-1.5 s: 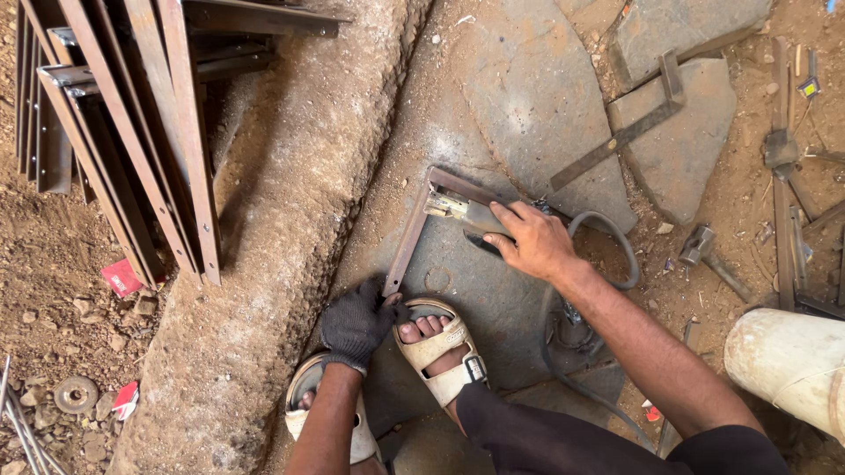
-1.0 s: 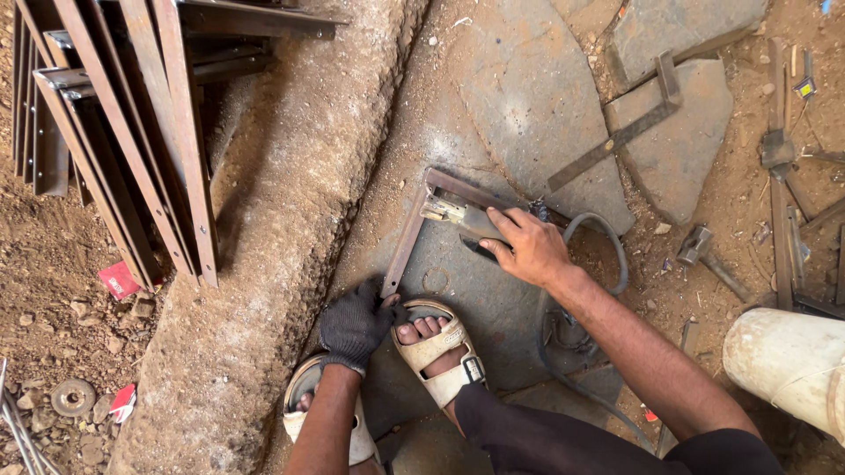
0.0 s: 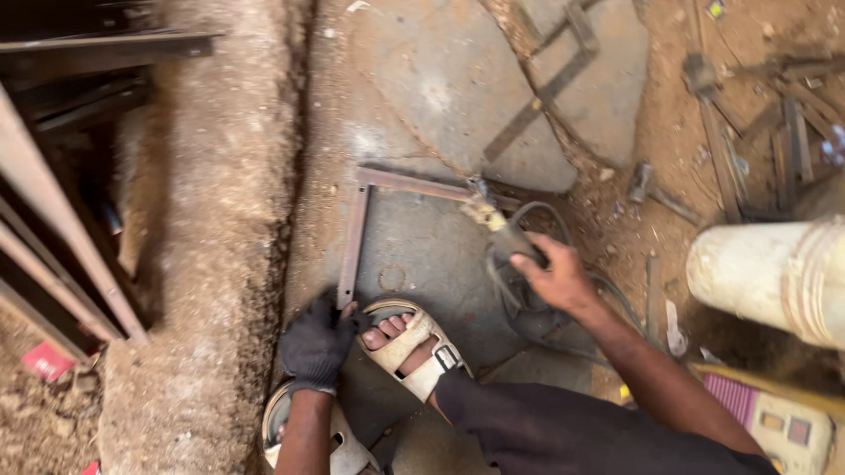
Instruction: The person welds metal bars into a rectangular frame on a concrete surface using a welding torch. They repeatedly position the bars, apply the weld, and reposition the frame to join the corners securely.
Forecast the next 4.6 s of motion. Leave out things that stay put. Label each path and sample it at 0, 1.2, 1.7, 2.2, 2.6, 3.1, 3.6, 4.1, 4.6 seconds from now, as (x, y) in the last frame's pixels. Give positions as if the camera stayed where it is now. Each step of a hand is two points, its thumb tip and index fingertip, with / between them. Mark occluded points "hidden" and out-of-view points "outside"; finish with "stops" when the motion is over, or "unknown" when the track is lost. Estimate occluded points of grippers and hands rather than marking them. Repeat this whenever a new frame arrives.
welding electrode holder: (507, 236) (588, 226) (540, 244) (531, 243) (530, 245) (530, 247) (531, 240) (532, 240) (544, 246)
L-shaped angle iron frame piece: (366, 187) (343, 185) (357, 189) (357, 187) (356, 190) (360, 188) (358, 184) stops
right hand: (513, 258)/(520, 233) (586, 245)/(599, 217) (547, 256)/(551, 235) (539, 257)/(543, 239) (538, 255)/(540, 236) (536, 262)/(541, 241) (538, 256)/(542, 233) (539, 256)/(543, 234) (552, 262)/(555, 243)

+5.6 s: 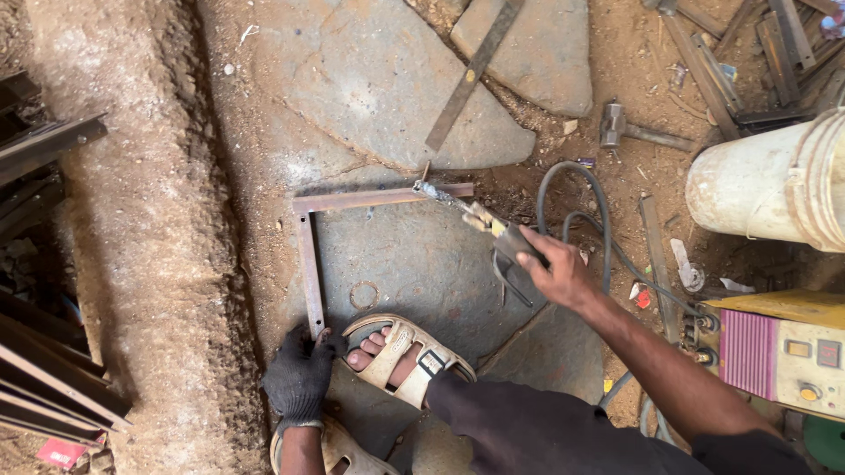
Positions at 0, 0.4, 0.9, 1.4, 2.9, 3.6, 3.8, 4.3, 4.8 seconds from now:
welding electrode holder: (512, 241) (501, 236) (523, 226) (512, 231) (347, 232) (349, 241) (355, 232) (362, 234) (367, 234)
L-shaped angle iron frame piece: (304, 215) (305, 212) (300, 211) (297, 214) (310, 225) (317, 232) (316, 229) (329, 238) (334, 240)
left hand: (330, 334)/(310, 329) (329, 330)/(309, 326) (328, 332)/(308, 329) (327, 334)/(307, 326) (332, 345)/(312, 339) (337, 348)/(320, 343) (335, 345)/(319, 342) (345, 343)/(330, 352) (347, 345)/(331, 355)
right hand: (522, 259)/(524, 230) (506, 249)/(508, 218) (532, 239)/(533, 216) (520, 243)/(522, 218) (363, 244)/(336, 222) (368, 258)/(347, 226) (375, 250)/(358, 218) (379, 249)/(362, 220) (383, 249)/(367, 219)

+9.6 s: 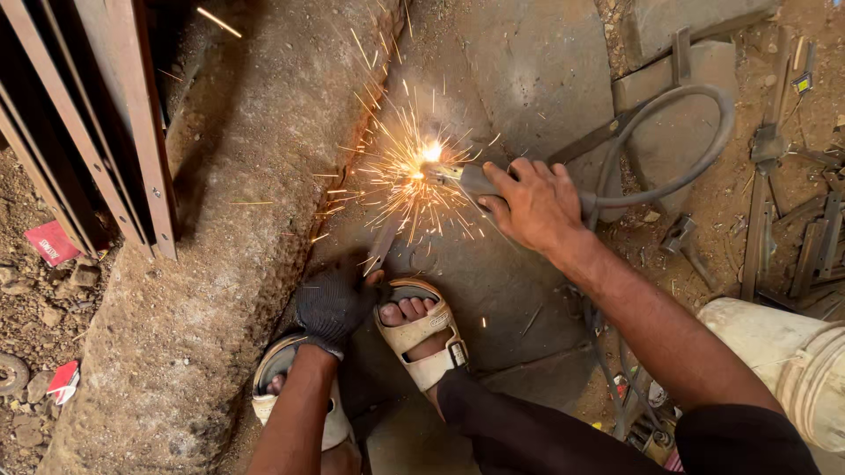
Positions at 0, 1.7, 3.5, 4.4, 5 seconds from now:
welding electrode holder: (478, 181) (510, 178) hidden (512, 187) (507, 198)
L-shaped angle iron frame piece: (422, 161) (352, 107) stops
long welding electrode rod: hidden hidden hidden (155, 120) (103, 96)
left hand: (382, 272)/(360, 257) (410, 280)/(355, 239) outside (308, 151)/(244, 80) (303, 131)/(273, 63)
right hand: (487, 205)/(488, 167) (529, 184)/(533, 171) unknown

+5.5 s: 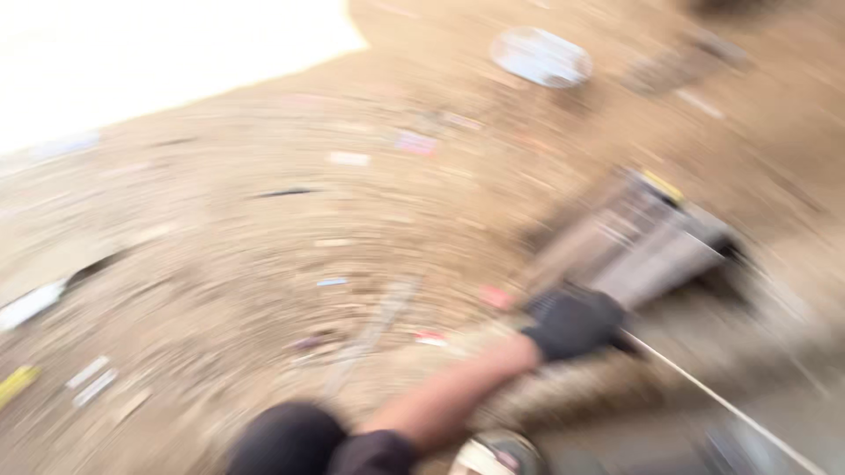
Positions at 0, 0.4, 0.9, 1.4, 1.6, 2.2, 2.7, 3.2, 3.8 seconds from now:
welding electrode holder: (773, 444) outside outside outside outside outside outside stops
L-shaped angle iron frame piece: hidden hidden hidden (580, 293) (585, 293) (579, 305) (586, 303) (593, 307) (593, 297)
long welding electrode rod: (706, 392) outside (778, 357) (618, 375) (622, 367) (622, 375) stops
left hand: (639, 335)/(622, 320) outside (678, 305)/(652, 260) (516, 353)/(504, 336) (526, 356)/(514, 337) (529, 361)/(516, 347) stops
right hand: (717, 413)/(715, 403) (819, 462)/(818, 457) outside outside outside outside stops

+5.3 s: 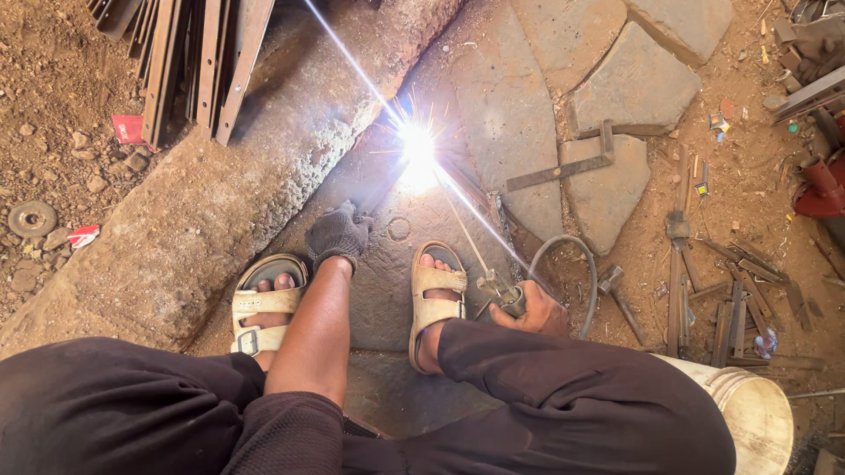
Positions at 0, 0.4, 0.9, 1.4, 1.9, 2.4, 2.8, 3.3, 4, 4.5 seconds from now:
welding electrode holder: (507, 297) (505, 297) (504, 300) (523, 306) (531, 313) (594, 332) (581, 344) (534, 314) (533, 312) (521, 307)
L-shaped angle iron frame piece: (413, 154) (412, 153) (412, 155) (421, 156) (424, 151) (453, 161) (455, 155) (461, 160) (454, 162) (461, 162)
long welding electrode rod: (454, 214) (454, 212) (454, 214) (499, 202) (519, 208) (587, 226) (545, 247) (485, 228) (481, 231) (471, 227)
left hand: (371, 219)/(353, 213) (369, 219)/(353, 209) (370, 221)/(354, 210) (375, 223)/(357, 209) (378, 219)/(356, 193) (467, 160)/(446, 148) (481, 125)/(462, 123) (472, 148)/(451, 130) (460, 150)/(440, 125) (469, 147)/(448, 133)
right hand: (492, 307)/(519, 299) (490, 308)/(517, 292) (487, 313)/(512, 297) (504, 311)/(530, 303) (511, 315)/(535, 309) (569, 337)/(589, 331) (562, 349)/(571, 342) (523, 322)/(526, 315) (520, 318)/(529, 305) (514, 313)/(520, 309)

